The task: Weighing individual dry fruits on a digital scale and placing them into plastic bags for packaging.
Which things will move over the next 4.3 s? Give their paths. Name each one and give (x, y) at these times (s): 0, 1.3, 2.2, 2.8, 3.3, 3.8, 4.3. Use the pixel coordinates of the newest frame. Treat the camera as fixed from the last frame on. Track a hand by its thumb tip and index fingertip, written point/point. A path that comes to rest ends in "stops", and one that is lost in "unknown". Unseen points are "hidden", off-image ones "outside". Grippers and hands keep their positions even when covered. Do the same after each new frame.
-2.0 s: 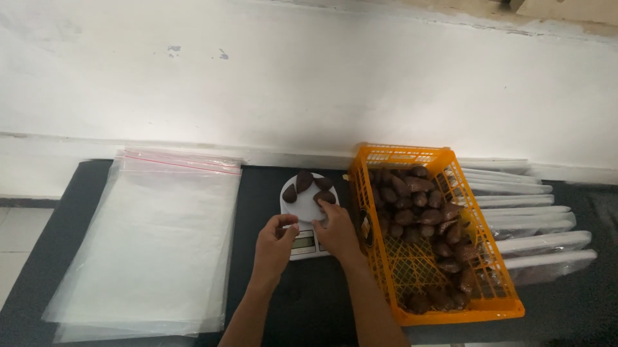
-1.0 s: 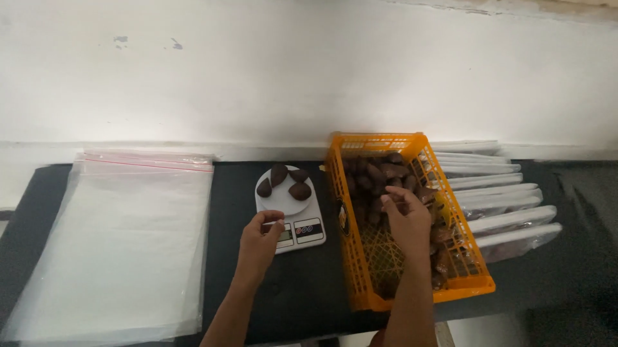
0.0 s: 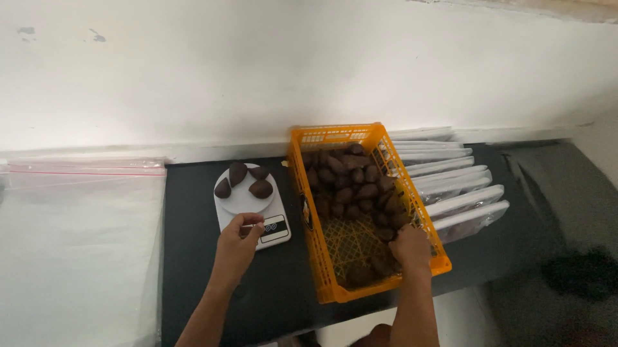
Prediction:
dark brown teardrop-shaped fruit: hidden (359, 223) (232, 211) (239, 203) (238, 201) stops
left hand: (261, 226)/(262, 218) (268, 229)/(271, 222) (238, 221)/(225, 212) (244, 213)/(231, 206) (249, 223)/(242, 212) (252, 231)/(244, 208) (193, 232)/(180, 218)
right hand: (392, 241)/(401, 239) (375, 226)/(372, 218) (270, 205)/(273, 202) (281, 212)/(283, 207) (279, 212)/(281, 209) (280, 211)/(280, 209) (275, 205)/(275, 224)

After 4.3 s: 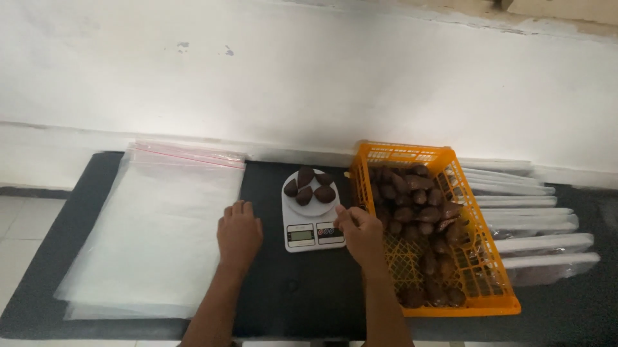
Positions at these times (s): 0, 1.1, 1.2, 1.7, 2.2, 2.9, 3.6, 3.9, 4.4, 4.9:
clear plastic zip bag: (162, 229) (155, 232) (149, 232) (132, 249) (204, 237) (209, 253) (207, 262) (208, 263) (209, 267) (208, 269)
left hand: (258, 221)/(249, 207) (173, 243)/(179, 240) (159, 242)/(166, 237) (155, 242)/(187, 251) (244, 237)/(236, 225) (255, 257)/(253, 253) (261, 247)/(261, 246) (261, 248)/(261, 246) (248, 241)/(254, 233) (248, 238)/(254, 235)
right hand: (338, 208)/(335, 226) (297, 217)/(299, 223) (289, 221)/(293, 214) (261, 244)/(284, 190) (287, 229)/(280, 224) (277, 233)/(276, 237) (265, 251)/(275, 246) (276, 238)/(280, 230) (277, 236)/(278, 235) (276, 240)/(273, 248)

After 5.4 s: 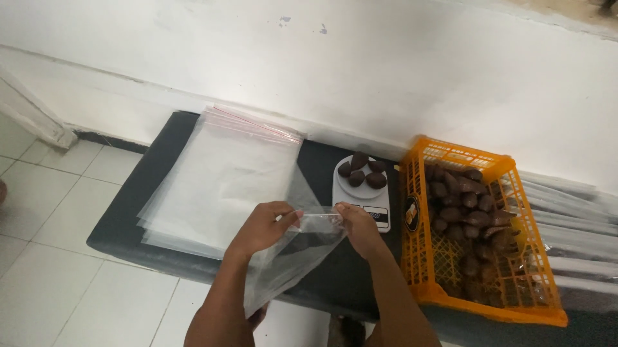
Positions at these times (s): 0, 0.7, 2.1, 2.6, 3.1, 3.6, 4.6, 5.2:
clear plastic zip bag: (295, 236) (283, 201) (286, 212) (287, 209) (296, 202) (299, 198) (306, 202) (306, 203)
left hand: (297, 211)/(300, 223) (230, 218)/(227, 222) (238, 228)/(236, 244) (234, 234)/(229, 225) (222, 219)/(221, 215) (231, 217)/(227, 204) (245, 213)/(239, 207) (247, 212)/(241, 208)
right hand: (335, 206)/(328, 212) (352, 202)/(347, 206) (353, 200)/(352, 209) (357, 220)/(359, 213) (371, 211)/(376, 210) (372, 213)/(379, 204) (376, 214)/(382, 205) (378, 213)/(383, 206)

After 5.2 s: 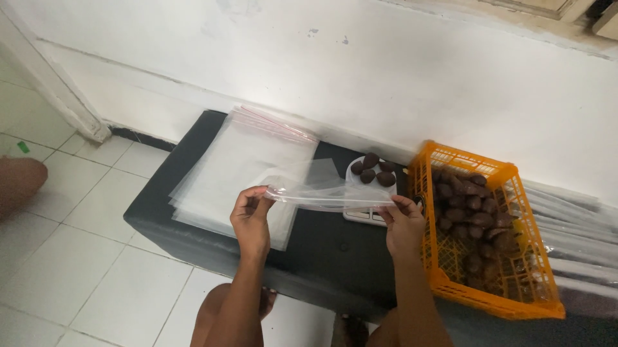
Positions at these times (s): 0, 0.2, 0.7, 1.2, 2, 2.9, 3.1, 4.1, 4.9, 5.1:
clear plastic zip bag: (323, 190) (324, 190) (324, 190) (323, 187) (324, 187) (331, 193) (336, 198) (331, 192) (337, 202) (338, 204)
left hand: (272, 193)/(266, 189) (272, 193)/(266, 189) (273, 194)/(267, 191) (266, 194)/(260, 192) (265, 195)/(260, 191) (276, 198)/(268, 192) (285, 201)/(281, 196) (266, 196)/(265, 185) (282, 199)/(280, 204) (287, 202)/(286, 209)
right hand: (388, 205)/(393, 199) (387, 204)/(393, 199) (387, 204)/(392, 198) (389, 202)/(394, 195) (389, 203)/(394, 194) (395, 203)/(399, 196) (396, 196)/(395, 196) (400, 200)/(403, 194) (397, 202)/(400, 196) (399, 202)/(396, 212)

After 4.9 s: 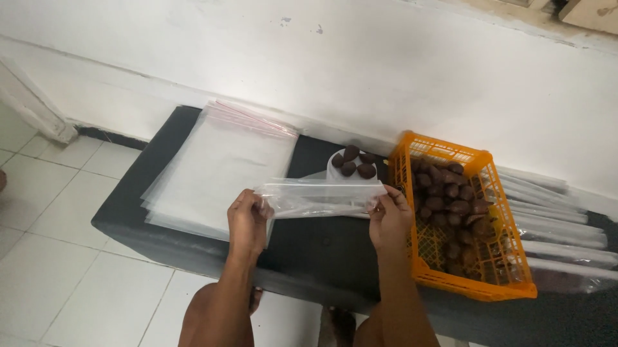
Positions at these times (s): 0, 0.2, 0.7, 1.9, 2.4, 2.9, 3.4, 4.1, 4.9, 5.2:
clear plastic zip bag: (319, 198) (320, 199) (318, 192) (335, 210) (325, 193) (334, 197) (333, 210) (333, 208) (325, 187) (332, 185)
left hand: (262, 197)/(260, 202) (268, 200)/(266, 207) (251, 192)/(249, 189) (271, 199)/(269, 200) (262, 190)/(260, 181) (271, 197)/(271, 198) (265, 206)/(262, 206) (275, 192)/(280, 190) (258, 188)/(256, 175) (265, 189)/(265, 179)
right hand: (379, 195)/(381, 189) (380, 194)/(378, 204) (381, 200)/(384, 191) (403, 203)/(402, 213) (394, 202)/(396, 186) (399, 200)/(400, 193) (397, 200)/(403, 212) (400, 196)/(392, 202) (398, 199)/(398, 184) (399, 196)/(402, 190)

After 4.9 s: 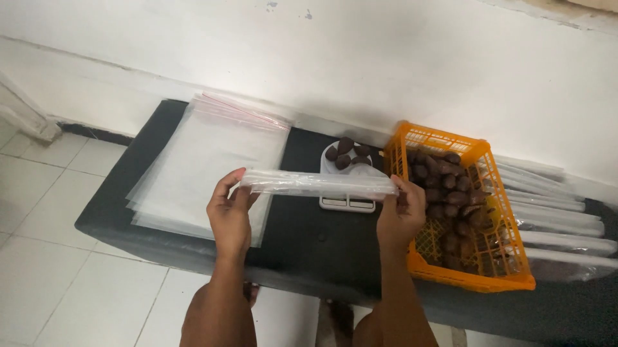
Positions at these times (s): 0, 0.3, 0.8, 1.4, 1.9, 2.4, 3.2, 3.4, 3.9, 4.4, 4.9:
clear plastic zip bag: (319, 183) (326, 180) (331, 198) (334, 181) (334, 183) (337, 194) (330, 181) (328, 182) (338, 195) (341, 202) (330, 192)
left hand: (248, 186)/(245, 172) (256, 186)/(256, 175) (272, 193)/(278, 198) (264, 190)/(264, 180) (271, 199)/(260, 178) (275, 194)/(276, 197) (254, 188)/(252, 178) (261, 188)/(253, 175) (273, 197)/(269, 188) (274, 190)/(276, 192) (267, 193)/(260, 177)
right hand: (395, 194)/(395, 178) (396, 190)/(399, 183) (394, 193)/(391, 207) (407, 201)/(408, 180) (401, 196)/(407, 176) (405, 197)/(406, 193) (407, 200)/(405, 180) (403, 197)/(400, 182) (406, 198)/(409, 191) (414, 198)/(411, 205) (393, 203)/(389, 183)

